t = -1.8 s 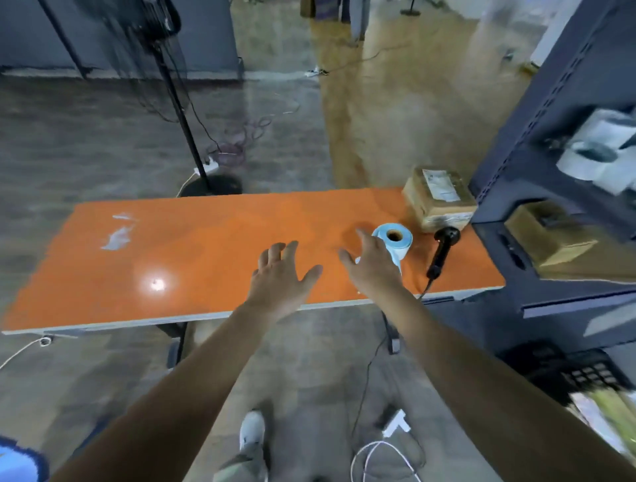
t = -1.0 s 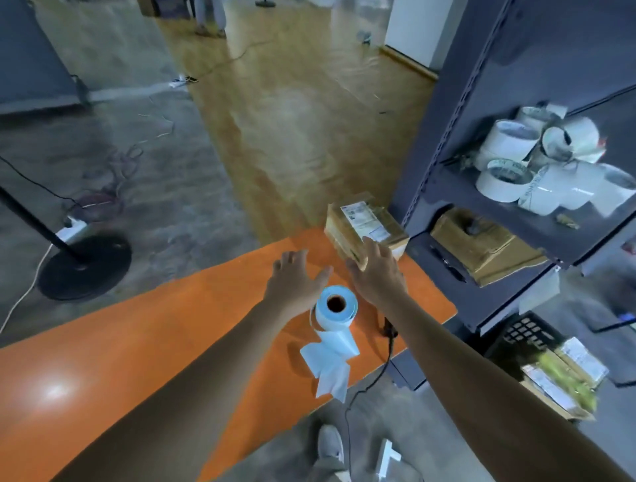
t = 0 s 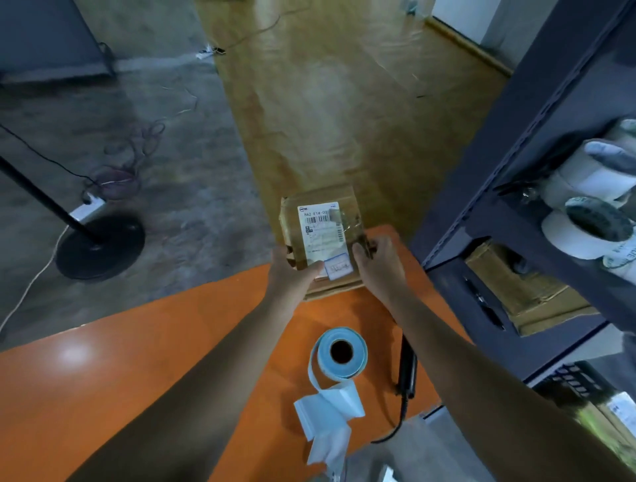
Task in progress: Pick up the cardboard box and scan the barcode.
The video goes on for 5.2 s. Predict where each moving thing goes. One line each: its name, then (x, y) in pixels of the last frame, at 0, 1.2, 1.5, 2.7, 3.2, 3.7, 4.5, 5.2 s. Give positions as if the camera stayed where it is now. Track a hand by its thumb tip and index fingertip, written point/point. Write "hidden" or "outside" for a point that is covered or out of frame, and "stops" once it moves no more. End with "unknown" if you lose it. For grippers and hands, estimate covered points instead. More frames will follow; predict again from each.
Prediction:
taped cardboard box with shipping label: (323, 240) (194, 367) (204, 372) (211, 360) (195, 359) (183, 353) (190, 348) (196, 358)
black handheld barcode scanner: (407, 366) (407, 366) (404, 344) (269, 381) (203, 402) (138, 431) (121, 443) (265, 423)
left hand: (320, 263)/(297, 249) (257, 359)/(223, 309) (366, 360)/(338, 307) (207, 379)/(175, 360) (164, 389)/(149, 388) (148, 393)/(137, 388) (152, 390)/(140, 387) (229, 367)/(196, 329)
right hand: (356, 244)/(367, 244) (282, 338)/(297, 323) (391, 335)/(412, 327) (256, 353)/(263, 362) (204, 367)/(209, 376) (152, 374)/(168, 391) (171, 363)/(180, 382) (280, 350)/(287, 365)

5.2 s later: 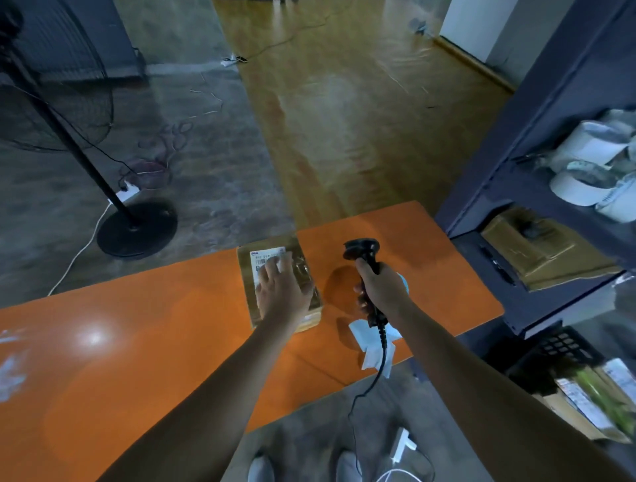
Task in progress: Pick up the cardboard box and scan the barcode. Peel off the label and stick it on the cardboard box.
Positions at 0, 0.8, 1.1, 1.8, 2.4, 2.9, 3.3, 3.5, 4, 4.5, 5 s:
black handheld barcode scanner: (370, 278) (461, 276) (462, 278) (456, 274) stops
light blue label roll: (400, 285) (400, 285) (400, 285) (383, 287) (383, 273) (395, 278) (397, 290) (394, 288) (389, 271) (390, 268) (379, 267)
left hand: (312, 279)/(286, 251) (397, 279)/(376, 261) (397, 280)/(375, 263) (352, 270)/(346, 263) (360, 270)/(350, 268) (376, 290)/(362, 292) (361, 271)/(360, 278) (370, 261)/(368, 266) (374, 291)/(367, 275) (385, 294)/(383, 298) (383, 291)/(371, 272)
right hand: (357, 260)/(358, 276) (431, 276)/(436, 283) (431, 276)/(435, 282) (365, 289)/(381, 294) (394, 281)/(392, 275) (409, 281)/(404, 276) (409, 289)/(406, 286) (399, 291)/(398, 291) (398, 282)/(402, 285) (392, 278)/(389, 272) (389, 280)/(383, 273)

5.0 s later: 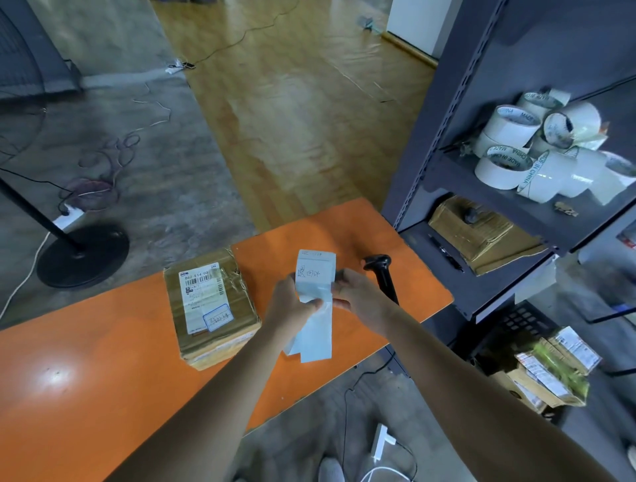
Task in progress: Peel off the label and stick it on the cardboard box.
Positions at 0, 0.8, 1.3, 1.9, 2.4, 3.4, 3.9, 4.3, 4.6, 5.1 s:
light blue label roll: (316, 273) (316, 272) (311, 278) (307, 280) (305, 286) (336, 295) (334, 301) stops
small white sticker label: (315, 274) (319, 288) (320, 291) (317, 281) (325, 277) (319, 280) (301, 274) (297, 278) (287, 272) (254, 279)
left hand: (321, 299)/(308, 280) (306, 270)/(310, 276) (306, 279)/(309, 288) (299, 275)/(301, 284) (296, 274)/(295, 289) (301, 279)/(302, 282) (287, 281)/(290, 280) (283, 285)/(284, 287) (275, 279)/(276, 281) (234, 292)/(236, 292)
right hand: (325, 286)/(319, 280) (330, 292)/(325, 277) (334, 282)/(331, 271) (338, 280)/(335, 284) (341, 279)/(333, 279) (335, 284)/(335, 279) (341, 294)/(335, 279) (323, 303)/(327, 292) (310, 265)/(308, 274) (265, 267)/(268, 273)

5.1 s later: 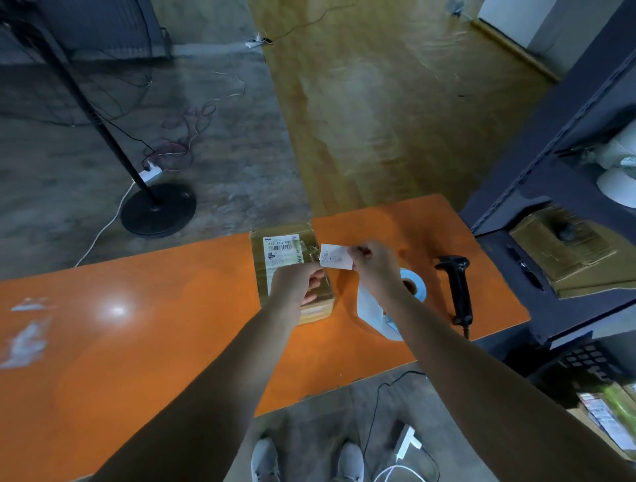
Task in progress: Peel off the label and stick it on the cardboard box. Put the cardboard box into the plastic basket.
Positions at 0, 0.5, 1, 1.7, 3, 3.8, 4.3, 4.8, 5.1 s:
taped cardboard box with shipping label: (288, 270) (288, 270) (288, 270) (288, 270) (288, 270) (288, 270) (291, 271) (363, 235) (501, 337)
small white sticker label: (337, 256) (300, 266) (299, 269) (290, 270) (296, 286) (299, 286) (300, 288) (370, 261) (496, 368)
left hand: (319, 265)/(321, 265) (266, 266)/(274, 266) (260, 267)/(265, 264) (254, 269)/(260, 264) (272, 285)/(280, 280) (278, 290)/(283, 277) (282, 294)/(278, 288) (348, 264)/(333, 236) (462, 359)/(449, 325)
right hand: (350, 247)/(351, 252) (311, 253)/(309, 264) (311, 255)/(312, 270) (302, 257)/(305, 272) (313, 269)/(316, 284) (307, 273)/(334, 264) (310, 279)/(322, 279) (396, 238)/(408, 256) (543, 356)/(549, 374)

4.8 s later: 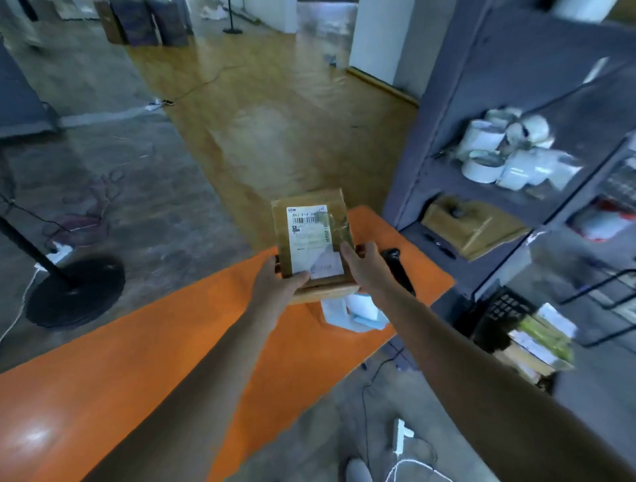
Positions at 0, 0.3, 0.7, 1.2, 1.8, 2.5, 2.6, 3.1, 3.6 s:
taped cardboard box with shipping label: (314, 244) (435, 288) outside outside outside (606, 315) (594, 316) (572, 324) (576, 325)
small white sticker label: (326, 264) (438, 311) outside outside outside (611, 329) (598, 329) (576, 334) (582, 336)
left hand: (309, 271)/(290, 254) (414, 312)/(398, 292) outside/(626, 397) outside outside (617, 334)/(590, 329) (604, 337)/(581, 331) (581, 342)/(553, 337) (580, 339)/(551, 335)
right hand: (341, 240)/(353, 253) (462, 291)/(471, 305) outside outside outside (607, 314)/(600, 318) (595, 315)/(587, 317) (574, 326)/(565, 322) (578, 324)/(570, 319)

